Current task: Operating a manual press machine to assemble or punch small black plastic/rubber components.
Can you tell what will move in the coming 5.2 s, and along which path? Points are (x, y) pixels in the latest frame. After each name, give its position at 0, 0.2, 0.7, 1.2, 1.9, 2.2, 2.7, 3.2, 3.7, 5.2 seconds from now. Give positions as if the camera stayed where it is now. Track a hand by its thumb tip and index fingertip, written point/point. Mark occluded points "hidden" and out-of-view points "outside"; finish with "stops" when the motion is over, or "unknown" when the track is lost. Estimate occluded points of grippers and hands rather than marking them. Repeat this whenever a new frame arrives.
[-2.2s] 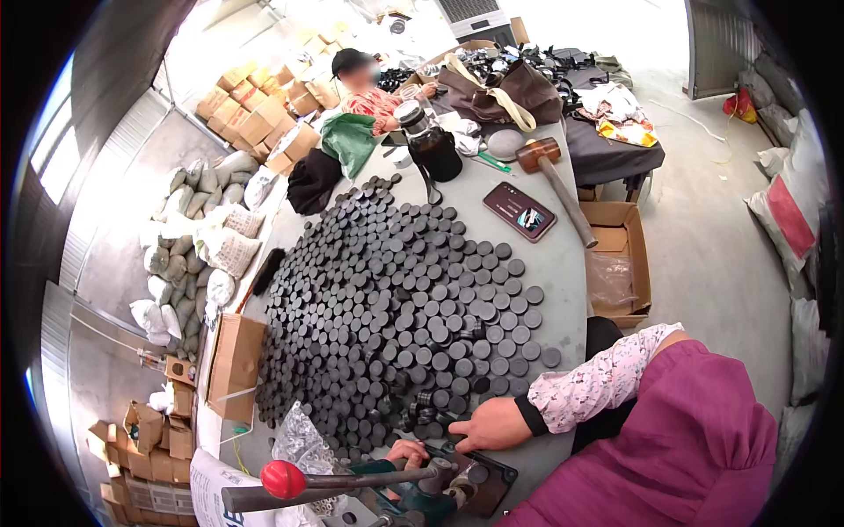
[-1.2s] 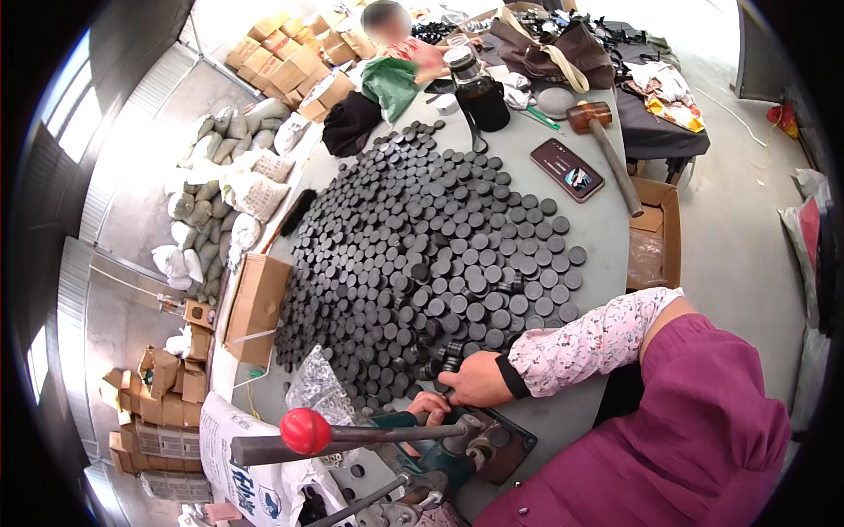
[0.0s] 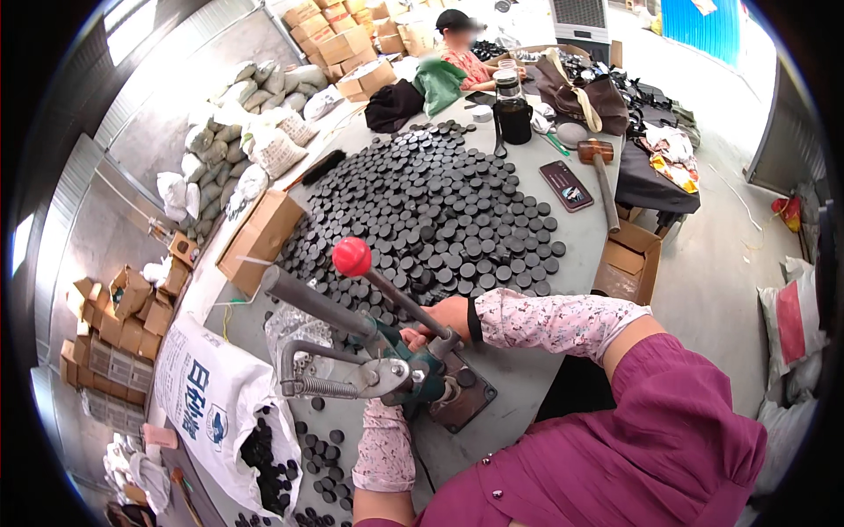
press lever with red knob: (393, 292) (393, 292) (393, 292) (393, 292) (393, 292) (393, 292) (393, 292) (393, 292) (393, 292) (462, 343)
black round cap: hidden hidden hidden hidden (319, 403) (320, 402) (405, 398) (440, 407) (440, 401) hidden
left hand: (406, 344)/(407, 343) (443, 330)/(441, 332) (399, 401)/(387, 378) (385, 399)/(377, 392) (337, 449)/(332, 449) (326, 402)/(315, 400) (418, 408)/(406, 388) (452, 415)/(439, 396) (459, 407)/(440, 391) (352, 433)/(332, 427)
right hand: (440, 341)/(426, 340) (448, 320)/(429, 312) (545, 326)/(543, 302) (528, 342)/(526, 318) (497, 307)/(490, 297) (506, 343)/(503, 337) (509, 334)/(510, 332) (467, 399)/(454, 367) (471, 372)/(456, 351) (499, 358)/(479, 334)

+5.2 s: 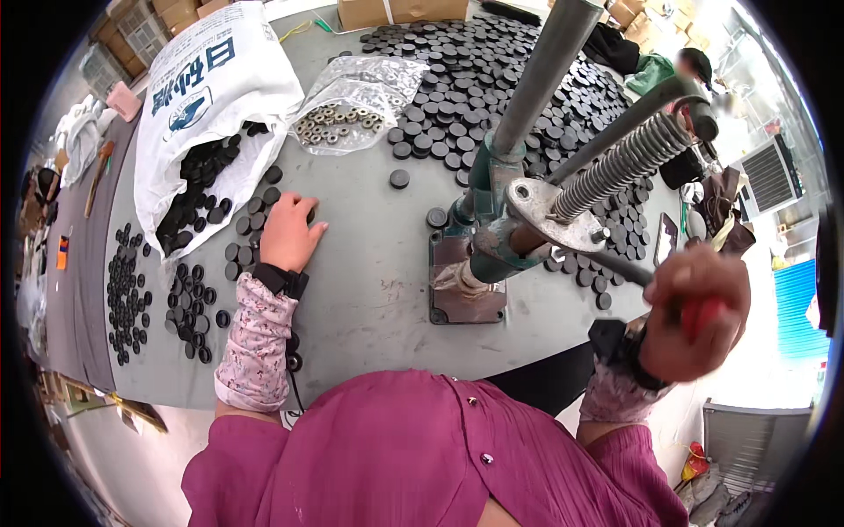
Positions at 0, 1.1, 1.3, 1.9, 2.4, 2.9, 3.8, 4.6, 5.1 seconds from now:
press lever with red knob: (630, 271) (584, 336) (582, 330) (652, 124) (589, 329) (639, 278) (645, 198) (605, 319) (619, 163)
black round cap: (300, 217) (300, 217) (280, 229) (459, 279) hidden hidden hidden (518, 286) (518, 286)
black round cap: hidden (292, 268) (292, 268) (292, 268) (288, 274) (285, 279) (459, 283) hidden hidden
left hand: (319, 223)/(306, 200) (407, 261)/(401, 234) (291, 235)/(278, 219) (479, 293)/(473, 250) (336, 255)/(330, 237) (287, 295)/(282, 270) (473, 300)/(467, 271) (459, 287)/(448, 243) (415, 246)/(432, 243)
right hand: (722, 334)/(677, 288) (595, 452)/(611, 410) (570, 442)/(587, 409) (643, 96)/(642, 82) (578, 432)/(587, 413) (683, 381)/(672, 302) (734, 139)/(693, 109) (601, 446)/(630, 385) (556, 267)/(562, 255)

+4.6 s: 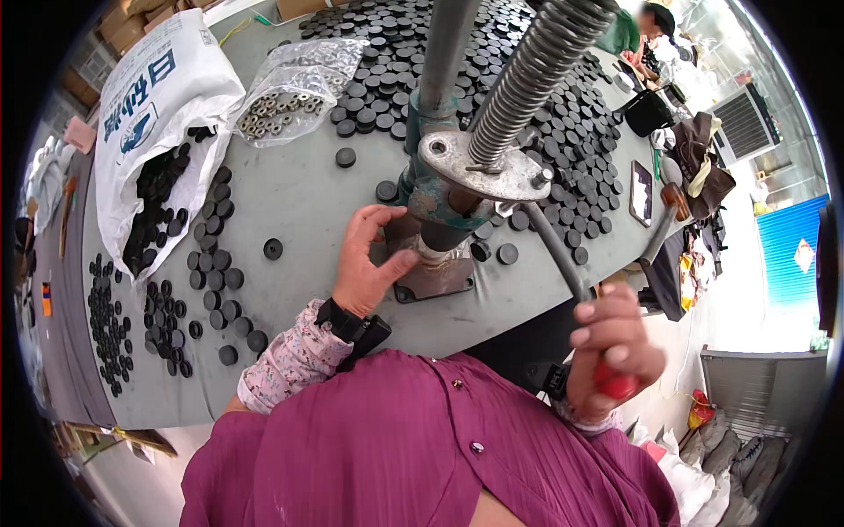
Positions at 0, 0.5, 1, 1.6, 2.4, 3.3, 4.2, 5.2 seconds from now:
press lever with red knob: (570, 274) (561, 99) (561, 99) (561, 99) (561, 99) (561, 99) (551, 289) (552, 113)
black round cap: (480, 250) (480, 250) (489, 243) (532, 284) (411, 270) (410, 263) hidden hidden
left hand: (417, 260)/(400, 217) (365, 224)/(385, 219) (361, 221)/(384, 219) (362, 223)/(379, 221) (413, 281)/(410, 263) (434, 270)/(423, 238) (319, 309)/(311, 292) (431, 264)/(420, 225)
right hand: (585, 418)/(609, 346) (517, 225)/(522, 212) (496, 262)/(492, 241) (523, 303)/(537, 271) (445, 263)/(453, 230) (581, 144)/(569, 133) (533, 406)/(532, 388) outside

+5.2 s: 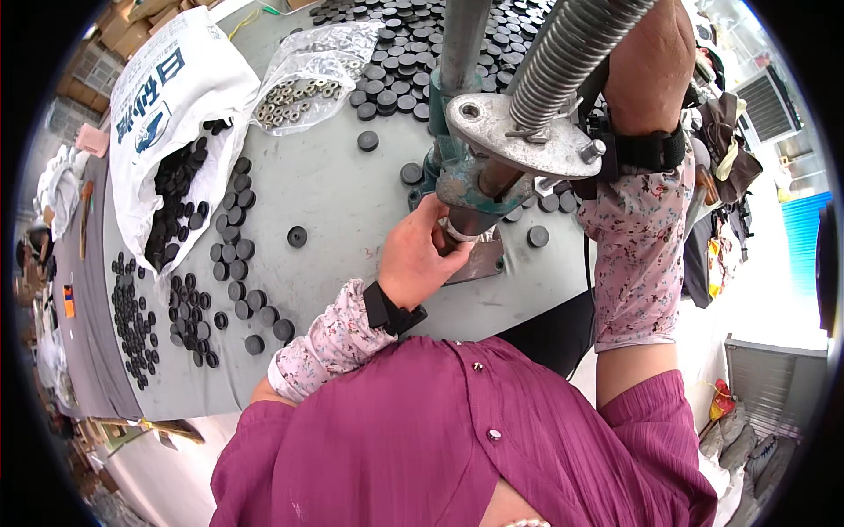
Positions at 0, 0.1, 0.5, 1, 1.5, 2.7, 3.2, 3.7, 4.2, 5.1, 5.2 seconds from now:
press lever with red knob: (589, 92) (588, 90) (579, 270) (657, 186) (631, 129) hidden (588, 273) (656, 169) (601, 72) (623, 233) (649, 171)
black round cap: (245, 249) (245, 249) (309, 247) (399, 246) (421, 231) hidden hidden hidden hidden hidden hidden
black round cap: hidden hidden hidden hidden hidden hidden hidden (262, 195) (443, 239) hidden hidden
black round cap: hidden hidden hidden hidden hidden hidden hidden hidden (221, 221) (241, 205) (242, 204)
left hand: (461, 247)/(449, 208) (460, 250)/(446, 208) (273, 251)/(259, 229) (396, 260)/(390, 233) (455, 251)/(439, 207) (468, 250)/(460, 224) (307, 196)/(296, 177) (266, 207)/(261, 193) (466, 250)/(454, 227) (280, 210)/(279, 187) (277, 210)/(273, 190)
right hand: outside outside (576, 382)/(588, 372) (765, 219)/(724, 136) (737, 124)/(689, 51) outside (577, 381)/(598, 365) (703, 154)/(706, 103) outside (692, 364)/(697, 278) (757, 182)/(704, 112)

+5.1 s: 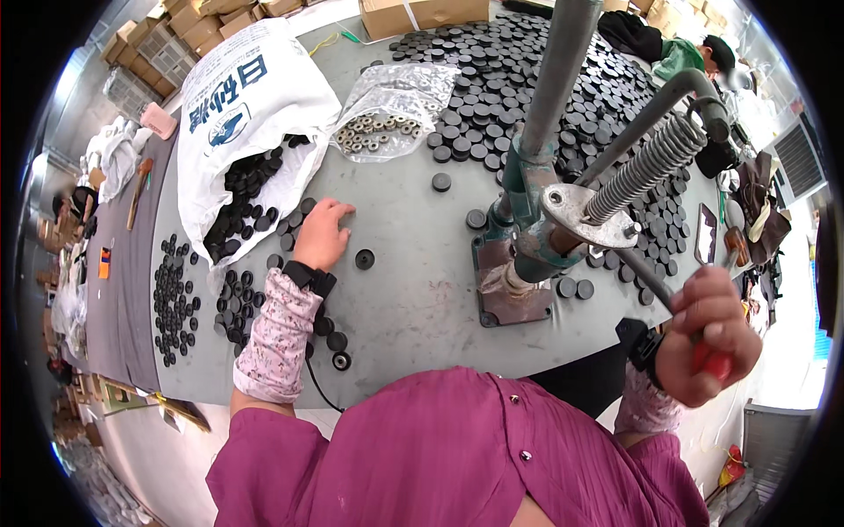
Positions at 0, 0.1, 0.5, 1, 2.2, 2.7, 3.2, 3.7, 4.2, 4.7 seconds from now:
press lever with red knob: (657, 286) (682, 236) (664, 87) (641, 77) (646, 70) (634, 302) (663, 270) (652, 67) (631, 60) (638, 47)
black round cap: (314, 218) (313, 217) (312, 215) (311, 211) (540, 283) hidden hidden hidden hidden hidden
black round cap: hidden hidden hidden hidden hidden (297, 242) (298, 234) (303, 208) (444, 273) (505, 282)
left hand: (345, 229)/(347, 208) (342, 229)/(341, 209) (307, 229)/(304, 207) (309, 224)/(307, 203) (511, 284)/(506, 258) (394, 244)/(388, 221) (301, 248)/(286, 236) (307, 223)/(293, 209) (425, 280)/(426, 254) (509, 282)/(507, 254)
right hand: (703, 397)/(713, 326) (764, 245)/(729, 187) (634, 46)/(625, 69) (622, 40)/(623, 68) (625, 38)/(617, 59) (645, 421)/(660, 381) (697, 348)/(688, 307) (633, 30)/(612, 60) (622, 30)/(604, 52) (624, 25)/(601, 44)

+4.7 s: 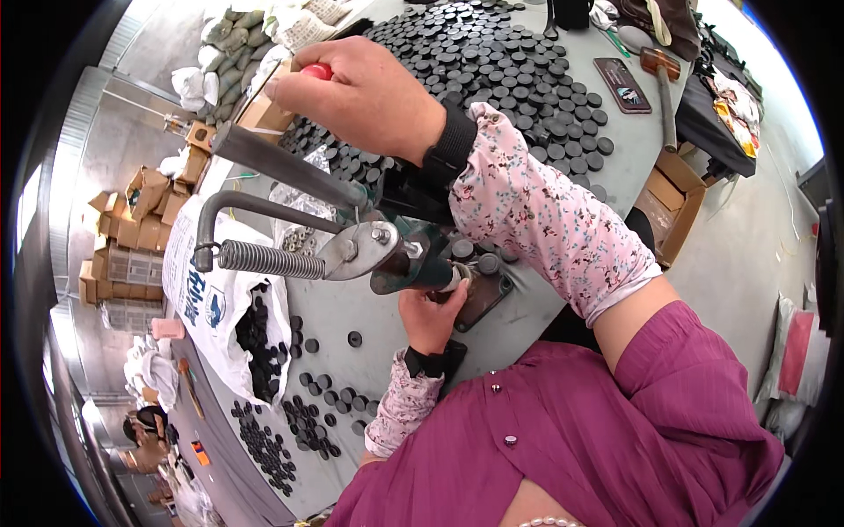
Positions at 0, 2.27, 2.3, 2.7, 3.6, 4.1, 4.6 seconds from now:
press lever with red knob: (320, 76) (303, 103) (302, 102) (299, 102) (315, 92) (323, 91) (323, 92)
black round cap: (442, 295) hidden hidden hidden (434, 312) (433, 292) (433, 288)
left hand: (463, 284)/(444, 265) (338, 330)/(330, 320) (340, 331)/(332, 321) (321, 325)/(313, 319) (447, 304)/(429, 287) (453, 279)/(432, 261) (454, 276)/(434, 262)
right hand: (279, 97)/(309, 101) (275, 109)/(306, 118) (276, 111)/(306, 119) (266, 116)/(291, 123) (276, 105)/(301, 117) (280, 100)/(314, 123) (281, 102)/(315, 122)

